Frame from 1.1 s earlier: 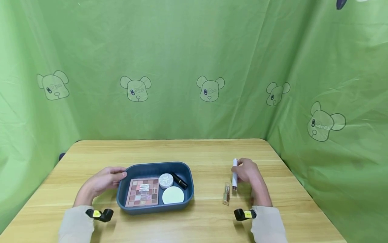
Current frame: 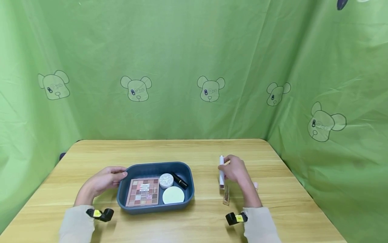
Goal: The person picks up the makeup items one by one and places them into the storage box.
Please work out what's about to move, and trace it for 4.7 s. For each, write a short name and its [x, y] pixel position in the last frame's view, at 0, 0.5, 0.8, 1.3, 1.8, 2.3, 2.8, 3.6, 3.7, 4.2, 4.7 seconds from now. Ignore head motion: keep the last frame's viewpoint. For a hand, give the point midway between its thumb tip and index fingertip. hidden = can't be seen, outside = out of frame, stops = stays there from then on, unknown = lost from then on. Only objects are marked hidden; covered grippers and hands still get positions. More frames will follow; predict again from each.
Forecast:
white makeup tube: [222, 172] [217, 173] [213, 173] [210, 172] [204, 172] [198, 172] [193, 173] [185, 177] [185, 177] [183, 179] [181, 181]
right hand: [230, 164] [224, 164] [220, 164] [217, 165] [211, 165] [204, 164] [199, 164] [192, 168] [192, 168] [189, 171] [188, 173]

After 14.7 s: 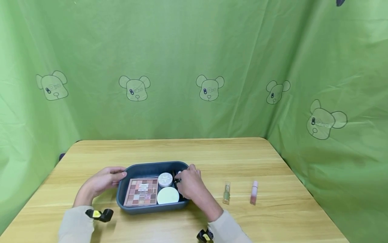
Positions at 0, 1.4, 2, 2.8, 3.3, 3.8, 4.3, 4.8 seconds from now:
right hand: [186, 179] [196, 164] [207, 160] [224, 163] [231, 167] [233, 178] [235, 188] [235, 188]

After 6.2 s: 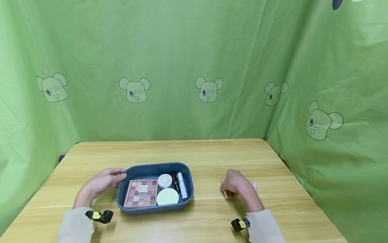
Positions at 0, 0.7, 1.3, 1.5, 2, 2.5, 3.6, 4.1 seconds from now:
gold and clear cosmetic bottle: [225, 190] [225, 190] [222, 186] [221, 185] [214, 183] [210, 180] [197, 175] [188, 175]
right hand: [234, 190] [235, 189] [232, 182] [230, 181] [223, 178] [217, 174] [204, 169] [196, 170]

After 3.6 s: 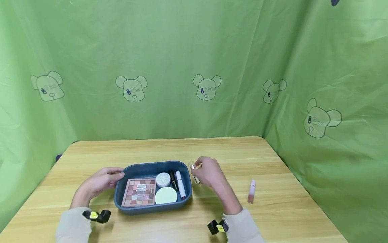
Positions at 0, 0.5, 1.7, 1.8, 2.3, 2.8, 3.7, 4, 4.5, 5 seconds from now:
gold and clear cosmetic bottle: [195, 173] [186, 174] [171, 188] [170, 188] [167, 191] [167, 193] [169, 194] stops
right hand: [203, 168] [195, 168] [179, 182] [178, 183] [175, 186] [177, 188] [179, 192] [179, 192] [178, 188] [178, 184]

